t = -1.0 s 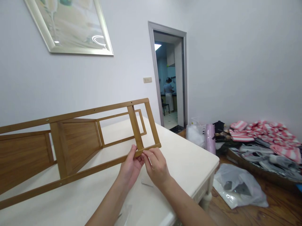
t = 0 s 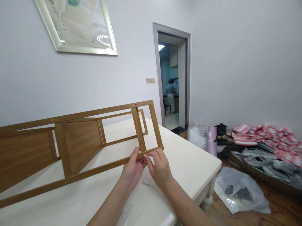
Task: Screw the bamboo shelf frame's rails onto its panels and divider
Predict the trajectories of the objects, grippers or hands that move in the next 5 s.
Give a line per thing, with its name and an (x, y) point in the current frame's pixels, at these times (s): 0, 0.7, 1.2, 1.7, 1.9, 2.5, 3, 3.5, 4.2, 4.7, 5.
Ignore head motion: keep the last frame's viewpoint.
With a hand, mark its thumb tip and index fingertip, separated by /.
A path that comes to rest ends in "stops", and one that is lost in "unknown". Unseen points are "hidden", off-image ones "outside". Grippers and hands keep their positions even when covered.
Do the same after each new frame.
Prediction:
bamboo shelf frame: (82, 146) (80, 148) (80, 153) (83, 151) stops
small metal screw: (144, 156) (146, 160) (149, 162) (148, 161) hidden hidden hidden hidden hidden hidden hidden
left hand: (138, 146)/(143, 147) (140, 151)/(144, 150) (140, 154)/(145, 153) stops
right hand: (148, 156)/(147, 157) (149, 160)/(147, 162) (152, 162)/(148, 163) (150, 162)/(149, 164) (150, 162)/(148, 162) (149, 160)/(150, 166) (150, 162)/(150, 165) stops

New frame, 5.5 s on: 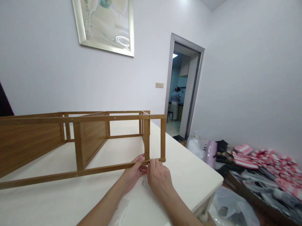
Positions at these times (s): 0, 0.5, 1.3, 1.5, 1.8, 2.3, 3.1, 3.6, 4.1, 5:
small metal screw: hidden hidden hidden hidden hidden hidden hidden (116, 213) (131, 208) hidden
right hand: (151, 164)/(150, 167) (152, 166)/(149, 167) (152, 166)/(149, 166) (152, 166)/(149, 166) (152, 166)/(149, 166) (151, 166)/(149, 166) (143, 174)/(142, 179) (120, 216)/(118, 211) (136, 207)/(133, 203) (145, 184)/(140, 185)

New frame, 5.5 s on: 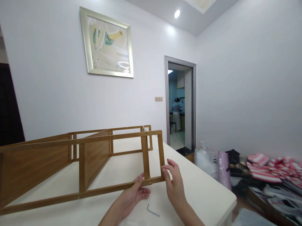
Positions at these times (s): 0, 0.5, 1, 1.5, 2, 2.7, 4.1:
bamboo shelf frame: (94, 159) (98, 159) (101, 159) (101, 163) (101, 161) (96, 165) (121, 160)
left hand: (142, 175)/(147, 173) (144, 171)/(149, 185) (148, 169)/(152, 183) (148, 154)/(146, 160) (154, 154)/(158, 137) (155, 154)/(160, 139) (159, 155)/(160, 142)
right hand: (166, 168)/(162, 168) (163, 166)/(159, 168) (165, 165)/(162, 168) (168, 175)/(165, 179) (169, 177)/(167, 181) (172, 182)/(170, 188) (169, 157)/(169, 153)

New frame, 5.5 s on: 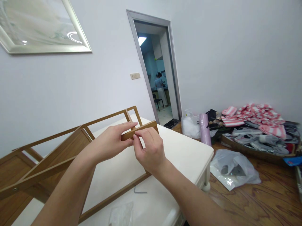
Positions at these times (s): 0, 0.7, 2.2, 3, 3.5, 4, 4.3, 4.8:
right hand: (138, 135)/(134, 136) (131, 132)/(137, 137) (137, 134)/(135, 133) (137, 135)/(136, 133) (139, 134)/(136, 131) (135, 135)/(136, 132) (137, 134)/(135, 131) (137, 133)/(137, 134)

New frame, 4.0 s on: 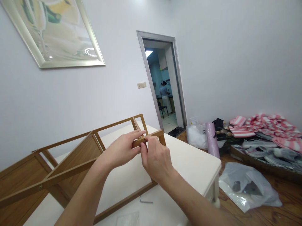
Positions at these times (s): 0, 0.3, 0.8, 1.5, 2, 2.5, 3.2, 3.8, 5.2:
bamboo shelf frame: (81, 171) (81, 171) (81, 170) (81, 170) (82, 171) (79, 177) stops
metal hex key: (146, 202) (146, 202) (146, 202) (146, 202) (146, 202) (146, 194) (146, 185) (177, 167) (144, 150)
left hand: (142, 145)/(148, 133) (142, 146)/(148, 134) (142, 146)/(149, 134) (141, 146)/(148, 133) (141, 146)/(146, 132) (141, 166)/(148, 156) (135, 176)/(141, 176) (143, 186)/(146, 189) (144, 185)/(148, 189)
right hand: (144, 143)/(145, 140) (146, 143)/(143, 139) (146, 141)/(146, 143) (147, 144)/(143, 139) (141, 163)/(146, 170) (148, 193)/(141, 197) (155, 189)/(145, 181) (176, 167)/(177, 161) (155, 154)/(151, 149)

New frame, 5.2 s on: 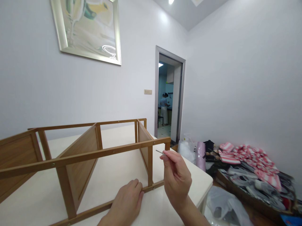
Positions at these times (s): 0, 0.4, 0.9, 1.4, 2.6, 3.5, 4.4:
metal hex key: (160, 152) (158, 146) stops
right hand: (165, 158)/(163, 153) (162, 152)/(159, 147) (160, 153)/(155, 148) (164, 150)/(157, 146) (165, 151)/(156, 145) (159, 149)/(158, 154) (163, 152)/(162, 150)

